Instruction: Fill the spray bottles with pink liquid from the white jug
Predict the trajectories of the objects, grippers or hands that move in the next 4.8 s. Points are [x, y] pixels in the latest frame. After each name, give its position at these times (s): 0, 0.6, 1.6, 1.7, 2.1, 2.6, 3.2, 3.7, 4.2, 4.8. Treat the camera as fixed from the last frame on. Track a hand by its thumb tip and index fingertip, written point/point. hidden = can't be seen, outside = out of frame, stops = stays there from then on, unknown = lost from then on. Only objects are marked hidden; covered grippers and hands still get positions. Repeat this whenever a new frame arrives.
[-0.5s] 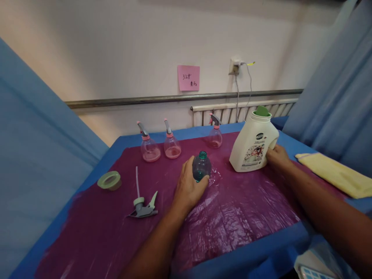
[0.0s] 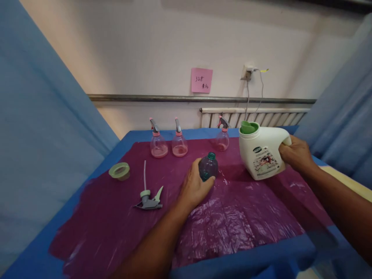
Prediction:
white jug with green spout: [263, 152] [265, 155] [268, 153] [268, 153] [269, 152] [270, 151] [271, 151] [272, 150] stops
right hand: [275, 143]/[275, 146] [275, 140]/[280, 142] [277, 136]/[286, 137] [277, 136]/[286, 136] [279, 134]/[288, 135] [281, 132]/[288, 133] [283, 131]/[291, 132] [284, 130]/[292, 131] stops

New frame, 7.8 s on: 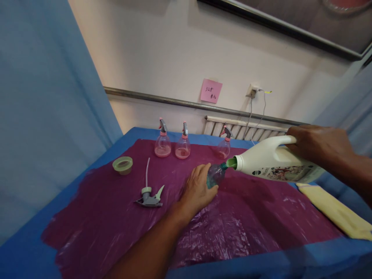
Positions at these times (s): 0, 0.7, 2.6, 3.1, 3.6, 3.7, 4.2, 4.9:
dark green translucent spray bottle: [216, 175] [214, 174] hidden [210, 183] [209, 180] [209, 180] stops
grey trigger spray head with tube: [151, 200] [151, 200] [151, 200] [168, 183] [195, 158] [232, 139] [238, 132] [221, 157]
white jug with green spout: [274, 160] [268, 164] [278, 158] stops
left hand: [214, 187]/[212, 165] [214, 185]/[208, 161] [215, 185]/[204, 168] [218, 196]/[204, 170] [219, 186]/[213, 168] [216, 188]/[209, 167] [212, 186]/[204, 165] [213, 186]/[207, 165]
right hand: [286, 141]/[292, 142] [276, 148]/[282, 150] [194, 203]/[180, 196] [135, 211]/[139, 214] [200, 159]/[190, 150] [228, 143]/[227, 131] [232, 134]/[230, 131] [216, 162]/[211, 158]

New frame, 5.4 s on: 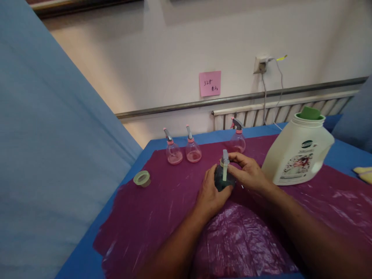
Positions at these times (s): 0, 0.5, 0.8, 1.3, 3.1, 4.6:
grey trigger spray head with tube: [225, 161] [220, 159] [219, 159] [218, 159] [219, 156] [220, 156]
right hand: [225, 165]/[222, 160] [218, 166]/[228, 163] [218, 166]/[226, 164] [224, 161]/[221, 150] [221, 165]/[216, 156] [222, 166]/[219, 157]

